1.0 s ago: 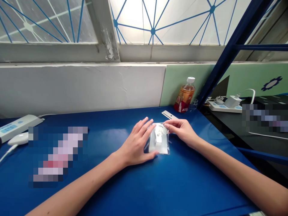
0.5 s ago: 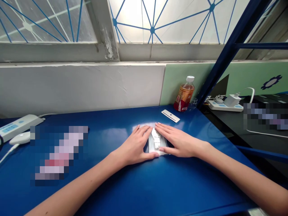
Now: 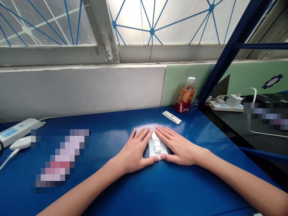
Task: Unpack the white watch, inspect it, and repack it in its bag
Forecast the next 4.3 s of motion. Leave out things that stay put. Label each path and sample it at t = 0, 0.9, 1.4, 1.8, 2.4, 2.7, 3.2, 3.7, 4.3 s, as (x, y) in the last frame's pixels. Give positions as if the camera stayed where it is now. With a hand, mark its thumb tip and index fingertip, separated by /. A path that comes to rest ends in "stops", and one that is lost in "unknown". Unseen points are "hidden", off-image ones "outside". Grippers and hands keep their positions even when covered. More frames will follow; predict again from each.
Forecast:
left hand: (159, 159)/(155, 131) (159, 159)/(155, 131) (159, 160)/(155, 132) (159, 160)/(155, 131) (158, 159)/(154, 130) (159, 160)/(152, 130) (152, 147)/(153, 134) (154, 155)/(152, 133) (154, 154)/(151, 133)
right hand: (161, 159)/(154, 132) (165, 158)/(159, 130) (166, 158)/(159, 130) (167, 158)/(160, 130) (168, 159)/(161, 130) (168, 158)/(161, 130) (167, 145)/(163, 136) (169, 150)/(161, 131) (169, 150)/(160, 131)

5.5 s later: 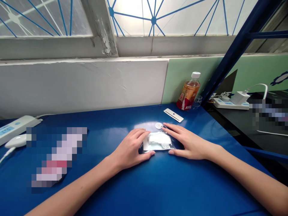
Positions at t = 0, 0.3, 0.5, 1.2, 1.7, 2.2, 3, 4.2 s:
white wristwatch: (160, 139) (158, 136) hidden hidden hidden hidden hidden (166, 137)
left hand: (153, 153)/(153, 134) (151, 147)/(153, 133) (147, 142)/(151, 126) (154, 153)/(153, 134) (156, 152)/(154, 134) (158, 154)/(156, 134) (157, 152)/(157, 134) (156, 147)/(153, 132)
right hand: (172, 153)/(162, 130) (173, 144)/(163, 140) (173, 135)/(168, 129) (170, 149)/(160, 132) (169, 152)/(160, 132) (165, 146)/(161, 132) (173, 139)/(161, 129) (172, 141)/(165, 135)

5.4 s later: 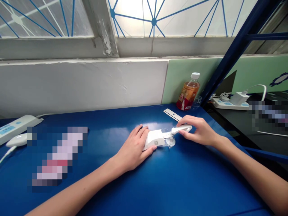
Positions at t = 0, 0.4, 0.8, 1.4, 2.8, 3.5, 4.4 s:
white wristwatch: (181, 129) (179, 125) (183, 125) (157, 118) (156, 121) (156, 120) (157, 118)
clear plastic bag with white card: (158, 139) (158, 139) (157, 140) (149, 132) stops
left hand: (155, 147)/(152, 133) (156, 148)/(152, 133) (156, 149)/(151, 131) (161, 134)/(165, 133) (161, 129)/(171, 139) (159, 129)/(170, 137) (159, 130)/(169, 136)
right hand: (180, 131)/(178, 128) (175, 128)/(173, 128) (180, 118)/(175, 119) (150, 102)/(146, 101) (152, 108)/(140, 115) (161, 97)/(141, 114) (162, 97)/(141, 112)

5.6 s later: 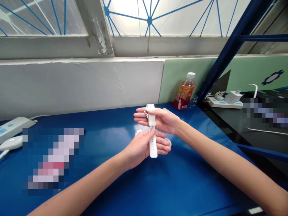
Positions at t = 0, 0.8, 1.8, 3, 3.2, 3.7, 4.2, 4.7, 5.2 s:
white wristwatch: (152, 120) (154, 120) (152, 119) (157, 109) (152, 116) (152, 121) (152, 121) (152, 121) (155, 122)
left hand: (158, 128)/(166, 137) (161, 132)/(171, 137) (160, 132)/(169, 137) (144, 117)/(155, 121) (157, 124)/(160, 124) (157, 129)/(163, 134) (158, 129)/(165, 134) (157, 128)/(164, 134) (152, 133)/(154, 126)
right hand: (146, 112)/(138, 111) (147, 113)/(140, 113) (157, 95)/(137, 110) (159, 92)/(157, 99) (147, 104)/(144, 111) (154, 98)/(139, 111) (158, 96)/(138, 111) (151, 100)/(139, 112) (164, 120)/(158, 115)

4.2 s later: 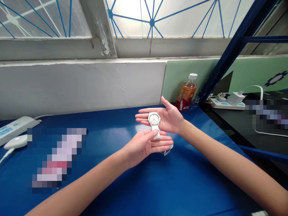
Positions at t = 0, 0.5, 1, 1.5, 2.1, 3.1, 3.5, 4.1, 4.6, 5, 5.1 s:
white wristwatch: (154, 122) (154, 122) (157, 123) (164, 129) (163, 131) (157, 134) (159, 135) hidden hidden hidden hidden
clear plastic bag with white card: (164, 152) (164, 152) (164, 152) (157, 143) (154, 137) (152, 138) stops
left hand: (160, 130)/(167, 135) (159, 129)/(166, 135) (154, 133)/(156, 126) (157, 151)/(158, 135) (152, 143)/(150, 132) (152, 144)/(151, 132) (153, 145)/(151, 133) (152, 144)/(151, 133) (153, 146)/(152, 131) stops
right hand: (160, 97)/(141, 111) (153, 100)/(141, 112) (167, 120)/(160, 116) (171, 124)/(167, 126) (169, 126)/(168, 129) (162, 137)/(159, 137) (171, 137)/(164, 136) (167, 142)/(158, 121) (168, 139)/(157, 126) (165, 135)/(158, 128) (163, 138)/(157, 129)

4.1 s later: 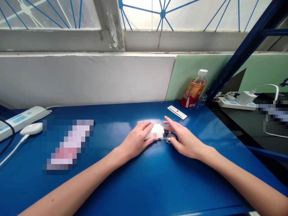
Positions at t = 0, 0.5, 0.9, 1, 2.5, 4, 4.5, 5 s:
right hand: (172, 136)/(164, 116) (173, 134)/(162, 120) (171, 130)/(164, 122) (169, 133)/(162, 123) (160, 149)/(160, 128) (161, 151)/(157, 137) (164, 137)/(160, 135) (166, 137)/(160, 137)

